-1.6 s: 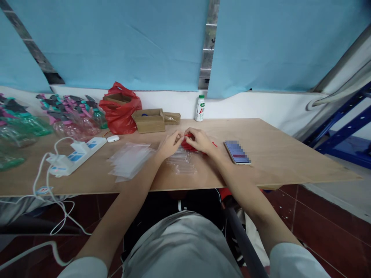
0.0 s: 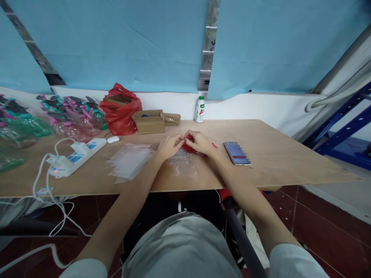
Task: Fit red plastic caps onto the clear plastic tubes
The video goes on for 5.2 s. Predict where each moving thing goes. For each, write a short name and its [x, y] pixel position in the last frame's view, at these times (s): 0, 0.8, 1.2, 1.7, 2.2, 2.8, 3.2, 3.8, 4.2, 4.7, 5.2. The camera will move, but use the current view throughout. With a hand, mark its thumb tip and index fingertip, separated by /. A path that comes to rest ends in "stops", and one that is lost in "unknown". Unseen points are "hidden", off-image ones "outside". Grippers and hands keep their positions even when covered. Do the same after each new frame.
clear plastic tube: hidden hidden hidden hidden [182, 136] [187, 131] [187, 132] [198, 133] hidden hidden hidden
red plastic cap: hidden hidden hidden hidden [188, 134] [191, 131] [191, 130] [209, 130] hidden hidden hidden
left hand: [183, 141]/[184, 141] [184, 140]/[185, 144] [184, 140]/[185, 144] [183, 140]/[183, 140] [183, 136]/[184, 142] [188, 132]/[187, 139] [189, 132]/[187, 140] [187, 140]/[187, 142] [188, 151]/[185, 151] [188, 152]/[185, 152] [188, 148]/[186, 149]
right hand: [186, 141]/[185, 139] [186, 142]/[184, 142] [186, 141]/[185, 141] [186, 140]/[185, 140] [185, 132]/[187, 136] [188, 125]/[191, 129] [190, 124]/[192, 128] [205, 132]/[205, 131] [197, 143]/[201, 145] unknown

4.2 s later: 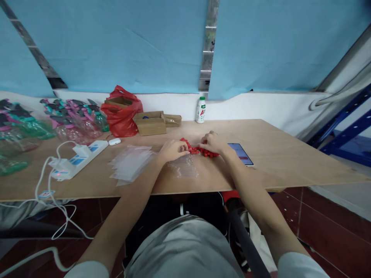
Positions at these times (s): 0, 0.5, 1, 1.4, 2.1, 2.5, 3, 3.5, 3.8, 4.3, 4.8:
clear plastic tube: hidden hidden hidden [186, 140] [184, 139] [185, 138] [187, 136] [191, 128] [186, 135] [182, 134] [183, 140]
red plastic cap: hidden hidden hidden [194, 137] [190, 138] [190, 137] [192, 134] [203, 124] [194, 134] [189, 135] [189, 139]
left hand: [189, 152]/[186, 152] [190, 153]/[187, 153] [189, 149]/[188, 150] [187, 142]/[189, 140] [186, 141]/[188, 146] [187, 140]/[187, 146] [190, 137]/[188, 145] [180, 135]/[181, 138] [186, 137]/[186, 132] [181, 134]/[183, 134] [180, 134]/[184, 140]

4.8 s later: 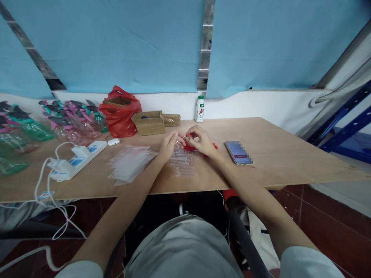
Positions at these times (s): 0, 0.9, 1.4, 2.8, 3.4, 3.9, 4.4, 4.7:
left hand: [178, 133]/[183, 139] [184, 143]/[186, 145] [185, 144]/[186, 146] [185, 144]/[186, 146] [185, 143]/[185, 146] [184, 143]/[184, 144] [185, 145]/[187, 147] [185, 145]/[187, 146]
right hand: [190, 138]/[187, 136] [186, 143]/[186, 143] [186, 144]/[187, 146] [186, 144]/[187, 145] [189, 144]/[186, 145] [188, 144]/[187, 143] [187, 145]/[188, 147] [188, 145]/[188, 147]

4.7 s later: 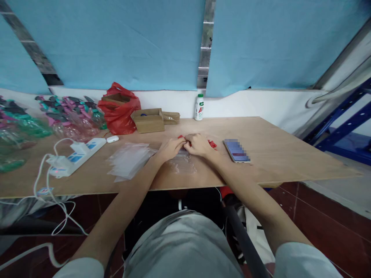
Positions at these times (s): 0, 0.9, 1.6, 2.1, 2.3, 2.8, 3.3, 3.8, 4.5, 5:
left hand: [184, 143]/[186, 144] [184, 142]/[184, 142] [184, 143]/[185, 144] [184, 143]/[186, 146] [184, 142]/[185, 145] [182, 139]/[183, 142] [185, 135]/[188, 138] [180, 138]/[180, 140] [185, 150]/[184, 149] [182, 143]/[182, 144]
right hand: [187, 143]/[187, 145] [186, 142]/[186, 142] [185, 144]/[187, 144] [186, 143]/[187, 144] [186, 143]/[187, 143] [185, 138]/[189, 141] [190, 131]/[191, 140] [207, 123]/[206, 121] [198, 138]/[201, 142] [197, 140]/[195, 139]

